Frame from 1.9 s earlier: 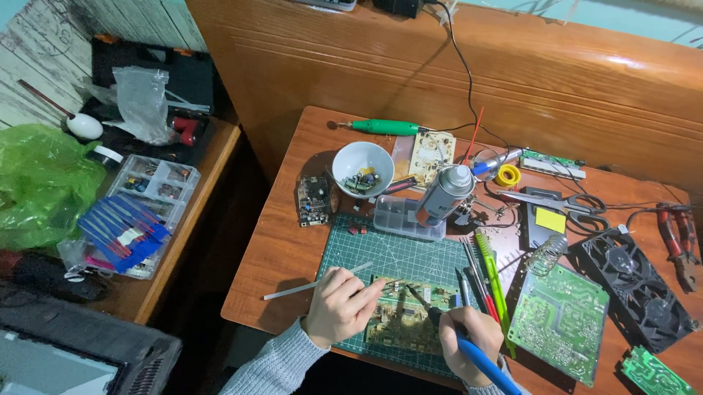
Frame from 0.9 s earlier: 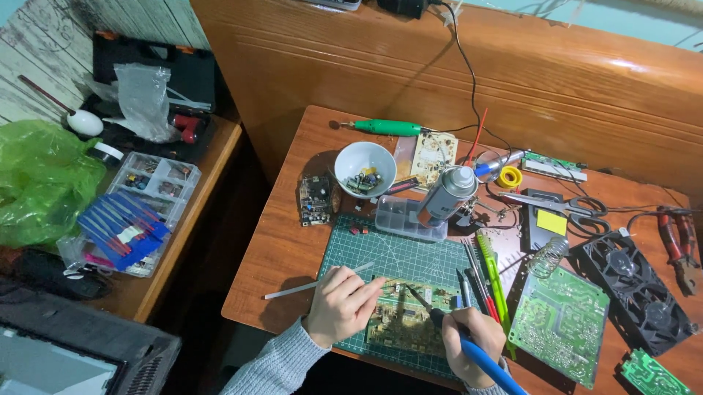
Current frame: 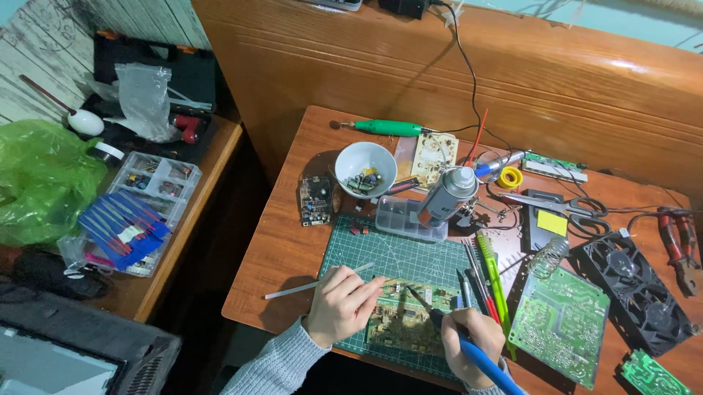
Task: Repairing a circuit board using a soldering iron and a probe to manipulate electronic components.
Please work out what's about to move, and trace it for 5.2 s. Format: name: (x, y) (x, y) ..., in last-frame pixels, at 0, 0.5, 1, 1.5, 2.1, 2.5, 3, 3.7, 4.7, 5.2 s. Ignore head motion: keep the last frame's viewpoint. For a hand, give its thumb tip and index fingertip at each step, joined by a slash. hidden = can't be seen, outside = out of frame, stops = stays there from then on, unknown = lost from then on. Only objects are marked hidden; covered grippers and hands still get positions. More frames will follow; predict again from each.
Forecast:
blue-handled soldering iron: (466, 343) (465, 347) (464, 346) (479, 339) (463, 336) (460, 335) (463, 339) (460, 342) (466, 335) (483, 328)
right hand: (448, 318)/(447, 330) (448, 318)/(449, 331) (445, 319)/(447, 330) (460, 308)/(460, 323) (444, 308)/(450, 329) (442, 308)/(443, 326) (445, 310)/(449, 329) (442, 312)/(446, 332) (447, 305)/(453, 328) (463, 301)/(464, 316)

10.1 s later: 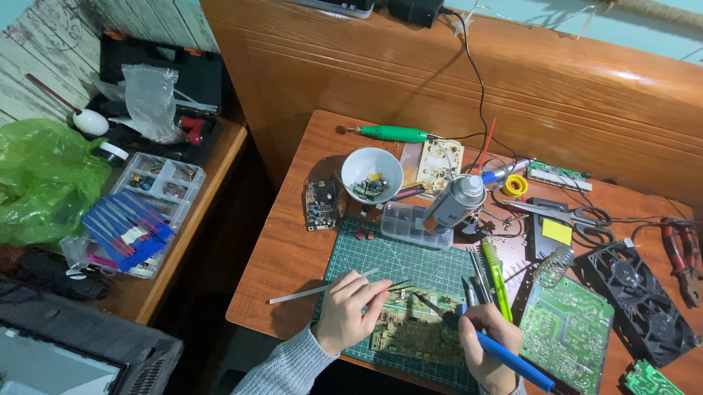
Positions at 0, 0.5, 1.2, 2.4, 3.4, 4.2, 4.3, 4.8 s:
blue-handled soldering iron: (483, 340) (494, 331) (471, 332) (464, 335) stops
right hand: (463, 317)/(463, 325) (471, 317)/(475, 311) (451, 319)/(456, 313) (446, 321)/(449, 314) stops

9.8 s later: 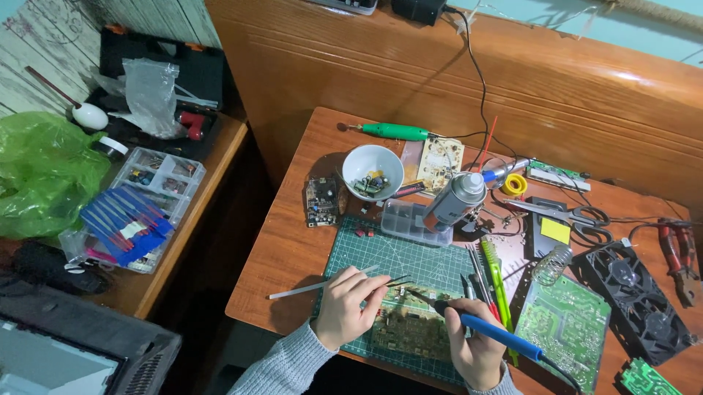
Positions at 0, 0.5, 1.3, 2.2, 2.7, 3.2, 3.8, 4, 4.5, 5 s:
blue-handled soldering iron: (468, 320) (467, 322) (474, 331) (475, 331) (475, 335) (477, 339) (473, 338) (473, 338) (471, 341) (476, 339)
right hand: (449, 309)/(450, 303) (447, 310)/(450, 305) (452, 319)/(456, 311) (454, 320)/(456, 312) (454, 322)/(457, 313) (457, 323)/(460, 315) (453, 322)/(456, 315) (453, 322)/(456, 315) (451, 325)/(454, 317) (456, 322)/(457, 316)

